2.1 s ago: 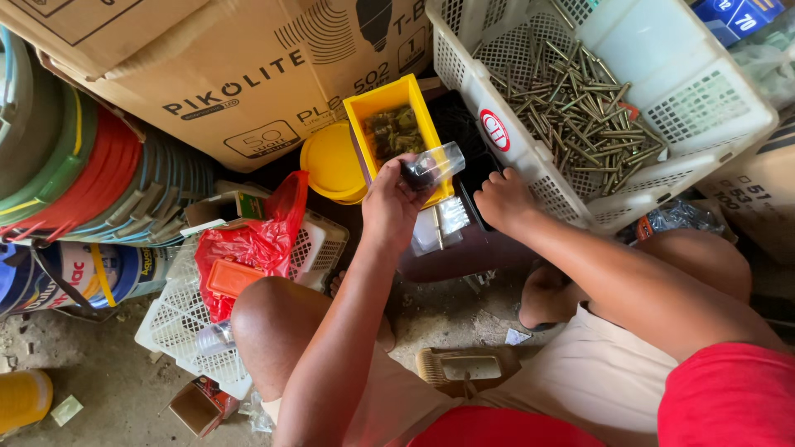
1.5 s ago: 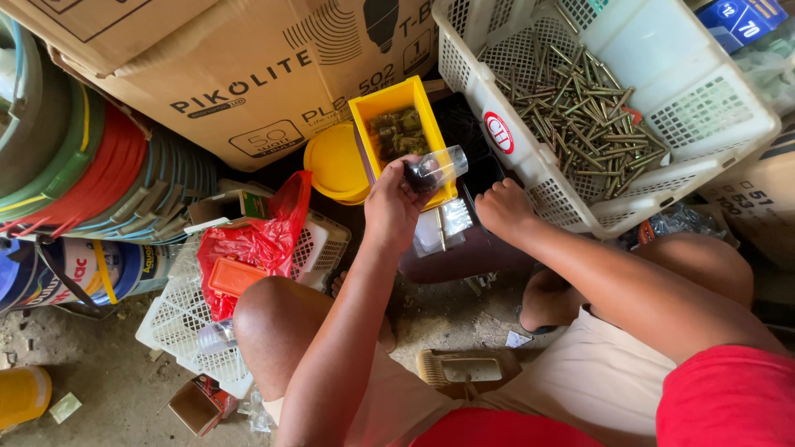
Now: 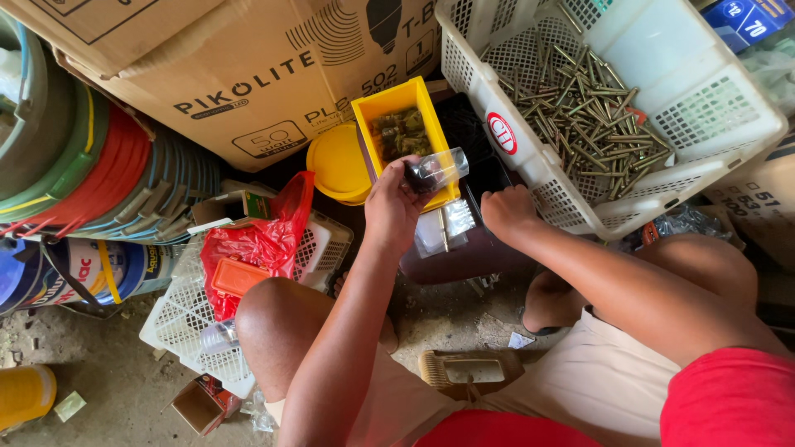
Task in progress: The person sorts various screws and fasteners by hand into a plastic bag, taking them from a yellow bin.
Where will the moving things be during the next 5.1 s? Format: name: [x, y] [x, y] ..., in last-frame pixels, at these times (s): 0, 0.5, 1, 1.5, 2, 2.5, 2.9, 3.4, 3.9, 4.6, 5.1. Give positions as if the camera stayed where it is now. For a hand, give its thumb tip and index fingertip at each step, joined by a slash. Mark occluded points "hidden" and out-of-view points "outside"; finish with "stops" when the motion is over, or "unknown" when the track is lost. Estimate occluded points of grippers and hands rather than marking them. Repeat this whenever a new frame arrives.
small clear plastic bag of black screws: [435, 170] [435, 170] [442, 172] [448, 176] [451, 176] [449, 178] [461, 172] [459, 174] [435, 152] [443, 164] [440, 165]
left hand: [397, 167]/[416, 159] [396, 166]/[415, 158] [404, 165]/[422, 159] [414, 163]/[433, 161] [417, 169]/[436, 165] [422, 169]/[440, 162] [456, 184]/[455, 167] [441, 175]/[450, 158] [416, 163]/[425, 149] [413, 169]/[423, 159] [410, 171]/[421, 160]
right hand: [494, 205]/[499, 214] [496, 200]/[499, 203] [485, 161]/[478, 145] [480, 175]/[476, 163] [474, 166]/[467, 154] [469, 171]/[468, 169] [480, 155]/[472, 151] [476, 162]/[475, 153] [484, 143]/[477, 147] [481, 190]/[487, 193] [485, 191]/[493, 202]

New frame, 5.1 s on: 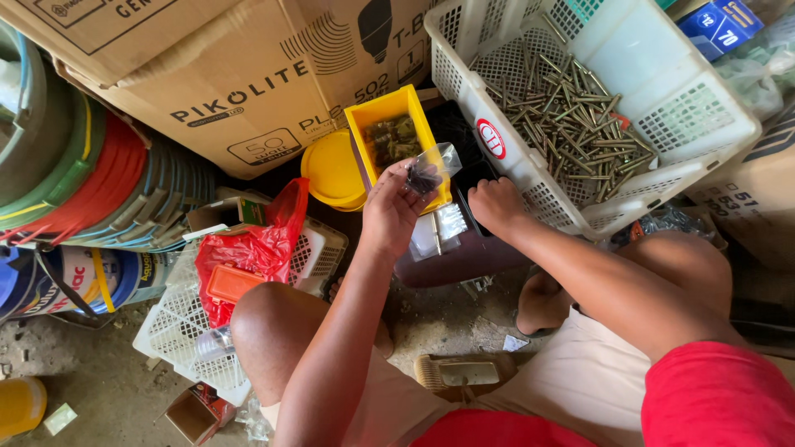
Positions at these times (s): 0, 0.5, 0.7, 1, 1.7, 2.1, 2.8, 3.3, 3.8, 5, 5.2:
small clear plastic bag of black screws: [431, 169] [430, 168] [430, 168] [430, 168] [429, 168] [429, 168] [454, 178] [453, 176] [451, 180] [432, 183] [435, 182]
left hand: [403, 175]/[413, 164] [400, 174]/[410, 164] [400, 174]/[410, 165] [400, 173]/[412, 162] [399, 173]/[411, 162] [401, 172]/[412, 162] [425, 177]/[431, 170] [425, 174]/[433, 167] [424, 175]/[432, 166] [430, 184]/[424, 175] [434, 181]/[427, 174]
right hand: [477, 194]/[485, 205] [480, 200]/[486, 213] [479, 200]/[486, 214] [481, 200]/[487, 217] [479, 202]/[486, 218] [484, 192]/[487, 195] [488, 170]/[481, 165] [487, 171]/[487, 167] [484, 171]/[476, 160] [458, 192]/[449, 185] [458, 199]/[451, 184]

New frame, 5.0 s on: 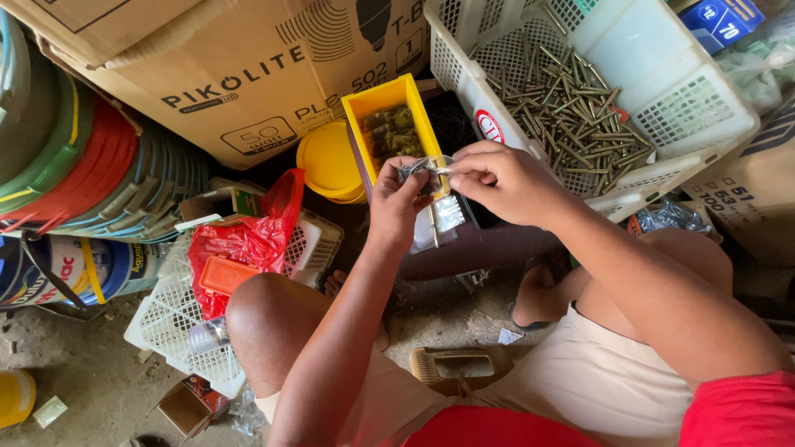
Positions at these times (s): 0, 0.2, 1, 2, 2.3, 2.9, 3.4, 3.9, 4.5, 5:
small clear plastic bag of black screws: [429, 173] [432, 172] [453, 173] [435, 163] [433, 168] [439, 169] [434, 172] [435, 171] [443, 173] [450, 187]
small bunch of black screws: hidden hidden hidden hidden hidden hidden hidden hidden [479, 130] [490, 164]
left hand: [427, 173]/[421, 165] [431, 170]/[424, 163] [440, 181]/[445, 168] [436, 188]/[427, 159] [436, 192]/[425, 158] [436, 195]/[429, 166] [434, 191]/[425, 158] [433, 193]/[425, 159] [439, 197]/[431, 161] [444, 203]/[443, 163]
right hand: [455, 181]/[447, 175] [455, 189]/[448, 173] [470, 164]/[462, 160] [478, 173]/[477, 178] [474, 185]/[479, 189] [473, 189]/[479, 194] [477, 189]/[482, 203] [472, 186]/[478, 195] [479, 140]/[475, 126] [474, 173]/[472, 167]

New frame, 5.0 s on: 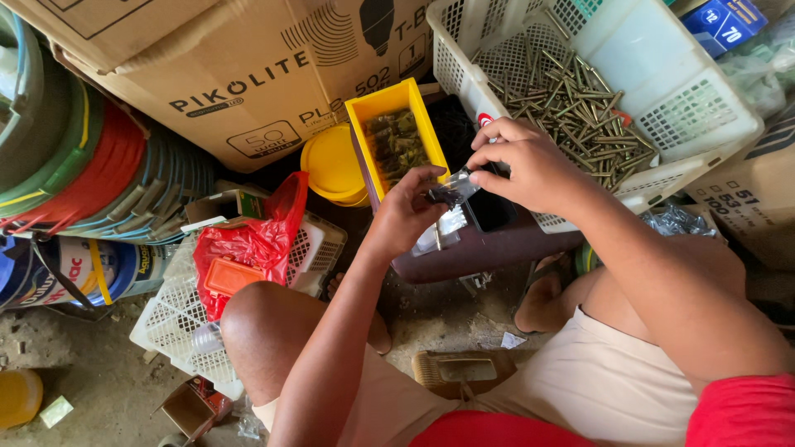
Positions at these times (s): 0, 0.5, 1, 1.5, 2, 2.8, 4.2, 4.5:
small clear plastic bag of black screws: [452, 190] [454, 193] [456, 196] [456, 193] [461, 197] [455, 191] [424, 189] [425, 181]
small bunch of black screws: [492, 168] [494, 179] [494, 184] [499, 182] [490, 193] hidden hidden hidden
left hand: [446, 206]/[445, 167] [446, 209]/[448, 175] [449, 210]/[452, 186] [452, 214]/[455, 185] [456, 219]/[458, 190] [453, 208]/[454, 181] [415, 187]/[418, 182] [413, 176]/[417, 176]
right hand: [476, 176]/[474, 170] [482, 185]/[482, 181] [481, 191]/[481, 188] [477, 186]/[479, 187] [479, 206]/[482, 197] [469, 199]/[470, 200] [437, 190]/[434, 182] [437, 171]/[434, 169]

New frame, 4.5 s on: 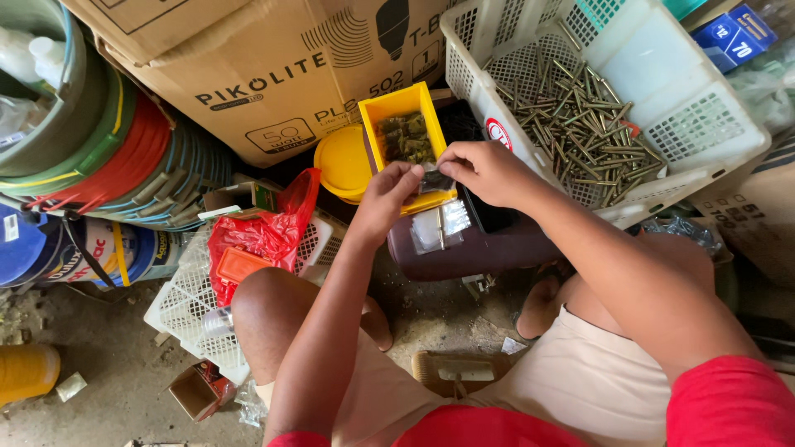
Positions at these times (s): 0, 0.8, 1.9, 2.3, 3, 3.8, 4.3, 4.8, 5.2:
small clear plastic bag: hidden hidden [450, 213] [452, 215] [432, 184] [424, 177] [424, 181] [422, 186] [417, 185]
left hand: [419, 173]/[424, 174] [432, 192]/[430, 187] [408, 156]/[409, 154] [378, 161]/[381, 160] [385, 174]/[390, 175] [424, 169]/[427, 175] [422, 170]/[433, 189] [412, 179]/[428, 194] [406, 180]/[419, 195]
right hand: [443, 169]/[439, 167] [477, 163]/[475, 155] [450, 231]/[453, 227] [449, 226]/[455, 228] [458, 192]/[455, 183] [482, 208]/[485, 199] [474, 196]/[481, 198] stops

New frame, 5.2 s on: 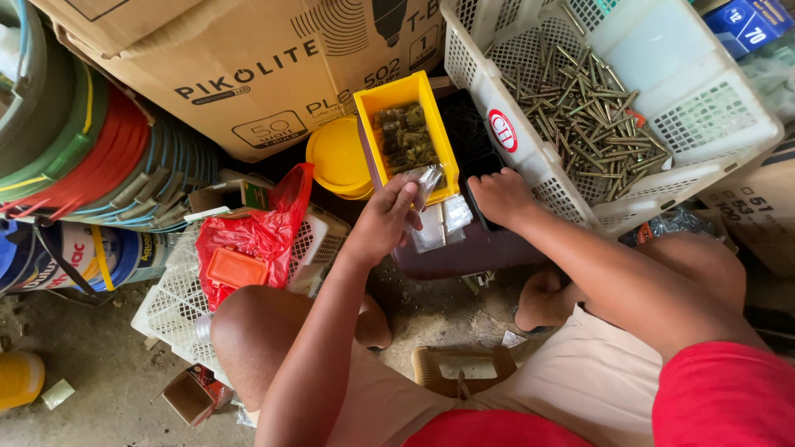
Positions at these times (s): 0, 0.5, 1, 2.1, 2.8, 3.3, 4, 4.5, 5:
small clear plastic bag: [424, 185] [424, 182] [424, 180] [428, 181] [443, 185] [446, 188] stops
left hand: [411, 179]/[425, 196] [417, 182]/[420, 188] [409, 176]/[420, 189] [420, 183]/[423, 181] [440, 191]/[437, 183] [447, 191]/[445, 183] [446, 210]/[448, 202] [457, 213]/[451, 200] [459, 204]/[455, 202]
right hand: [479, 186]/[478, 189] [478, 185]/[473, 183] [482, 187]/[484, 190] [480, 189]/[488, 195] [477, 155]/[468, 149] [466, 175]/[463, 176] [476, 167]/[473, 165] [474, 165]/[470, 162] [470, 172]/[468, 170]

